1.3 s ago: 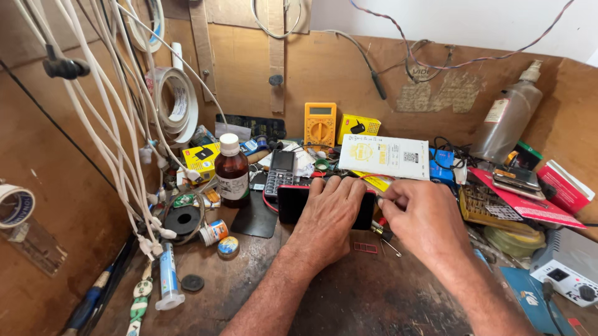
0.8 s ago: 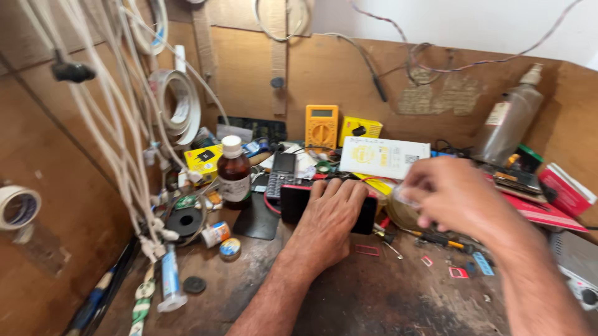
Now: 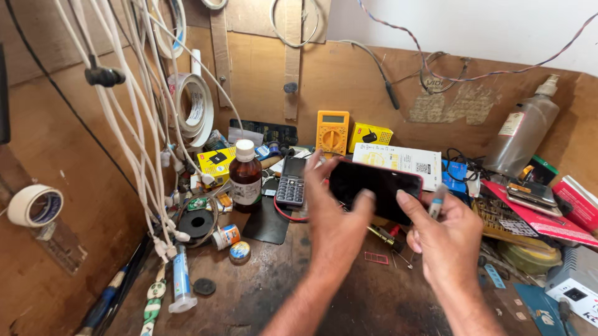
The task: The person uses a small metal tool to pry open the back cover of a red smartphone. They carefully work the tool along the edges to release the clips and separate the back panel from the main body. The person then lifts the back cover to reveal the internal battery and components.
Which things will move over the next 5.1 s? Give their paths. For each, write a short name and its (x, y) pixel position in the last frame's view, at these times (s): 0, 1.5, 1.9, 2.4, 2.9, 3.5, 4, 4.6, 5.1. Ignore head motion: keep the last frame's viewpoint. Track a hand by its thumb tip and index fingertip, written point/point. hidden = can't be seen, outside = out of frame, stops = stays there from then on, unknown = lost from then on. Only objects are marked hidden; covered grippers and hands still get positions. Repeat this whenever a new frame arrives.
smartphone body: (374, 191) (320, 192) (317, 191) (311, 193) (313, 194) (314, 194) (321, 197) (314, 197) (317, 203)
red phone back cover: (377, 187) (325, 182) (322, 181) (318, 182) (320, 182) (324, 181) (329, 190) stops
metal pry blade with white and blue handle: (436, 203) (368, 241) (361, 222) (358, 220) (360, 218) (365, 223) (380, 237) (368, 242) (355, 213)
left hand: (366, 194)/(319, 150) (337, 177)/(308, 172) (336, 178)/(292, 180) (337, 183)/(281, 184) (339, 186)/(280, 184) (333, 179)/(285, 180) (306, 165)/(315, 169) (296, 164)/(294, 164) (309, 167)/(283, 166)
right hand: (404, 197)/(413, 201) (366, 213)/(363, 212) (366, 213)/(369, 209) (362, 217)/(365, 216) (363, 219)/(367, 220) (366, 221)/(365, 220) (375, 223)/(370, 216) (362, 231)/(357, 222) (360, 220)/(361, 204)

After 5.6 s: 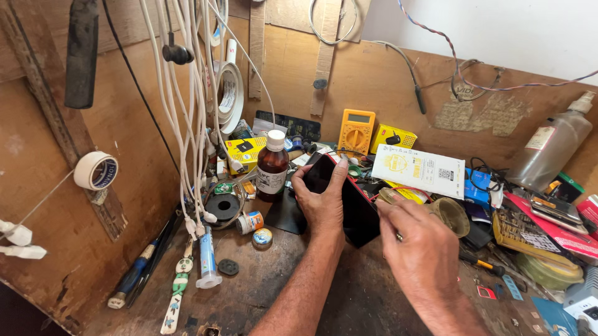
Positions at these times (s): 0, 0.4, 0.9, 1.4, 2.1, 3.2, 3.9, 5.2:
smartphone body: (344, 201) (340, 201) (345, 202) (343, 202) (351, 205) (351, 205) (358, 206) (378, 197)
red phone back cover: (354, 189) (354, 189) (355, 190) (353, 189) (363, 195) (361, 195) (367, 196) (382, 191)
metal pry blade with white and blue handle: (394, 229) (395, 230) (396, 231) (396, 233) (394, 210) (416, 253) (416, 255) (404, 259)
left hand: (344, 163)/(313, 165) (342, 165)/(311, 167) (325, 161)/(314, 168) (328, 159)/(312, 169) (346, 164)/(322, 166) (342, 167)/(324, 167) (347, 163)/(337, 164) (387, 199)/(373, 174)
right hand: (383, 216)/(380, 203) (376, 221)/(374, 208) (386, 212)/(386, 197) (381, 218)/(381, 204) (402, 213)/(406, 206) (396, 234)/(396, 215) (401, 229)/(416, 191) (421, 225)/(442, 198)

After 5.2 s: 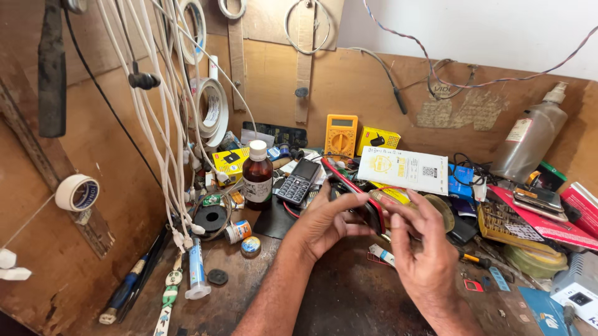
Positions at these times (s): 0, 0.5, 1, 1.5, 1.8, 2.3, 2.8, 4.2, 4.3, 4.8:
smartphone body: (353, 196) (355, 201) (352, 201) (353, 200) (357, 200) (355, 203) (356, 206) (337, 217) stops
red phone back cover: (357, 190) (361, 195) (358, 194) (355, 192) (358, 196) (356, 196) (359, 197) (385, 200) stops
left hand: (361, 198)/(351, 174) (342, 185)/(354, 183) (342, 185)/(356, 185) (354, 202)/(345, 173) (364, 215)/(342, 173) (365, 215)/(334, 176) (358, 206)/(324, 178) (312, 176)/(353, 189) stops
right hand: (394, 220)/(411, 193) (380, 227)/(386, 205) (377, 229)/(382, 208) (383, 229)/(391, 206) (377, 234)/(380, 212) (380, 231)/(378, 211) (384, 232)/(381, 212) (427, 216)/(414, 209) (428, 215)/(415, 209) (422, 217)/(415, 206)

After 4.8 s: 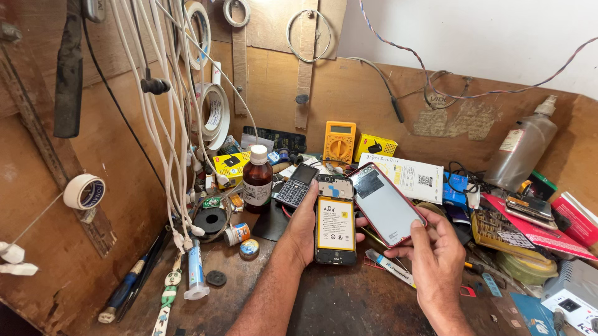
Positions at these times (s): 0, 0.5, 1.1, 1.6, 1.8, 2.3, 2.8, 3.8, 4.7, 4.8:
red phone back cover: (386, 204) (396, 199) (398, 203) (397, 205) (398, 203) (422, 198) (399, 177) (384, 179) stops
left hand: (312, 180)/(351, 193) (312, 181)/(353, 190) (309, 179)/(353, 188) (304, 185)/(349, 191) (306, 182)/(349, 189) (299, 182)/(342, 188) (297, 179)/(339, 186) (306, 188)/(340, 185) stops
right hand: (418, 222)/(412, 211) (433, 218)/(427, 207) (435, 219)/(430, 211) (435, 218)/(430, 211) (437, 218)/(432, 209) (454, 218)/(455, 212) (419, 188)/(430, 182) (394, 204)/(409, 199) (398, 255)/(408, 253) (397, 256)/(408, 253)

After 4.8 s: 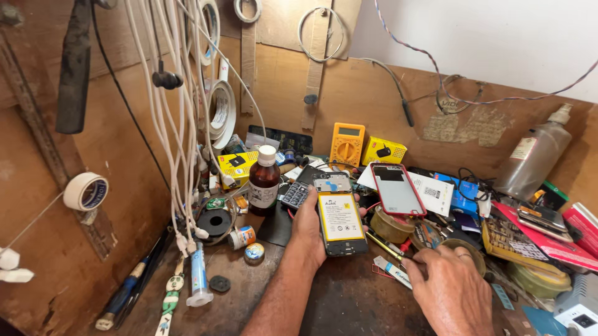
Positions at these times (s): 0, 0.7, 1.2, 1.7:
yellow-green precision screwdriver: (388, 248) (398, 244) (509, 248) (490, 238)
round translucent yellowish container: (463, 256) (463, 256) (463, 256) (455, 244)
right hand: (407, 264)/(418, 262) (419, 249)/(428, 245) (535, 226)/(541, 210) (447, 263)/(500, 235)

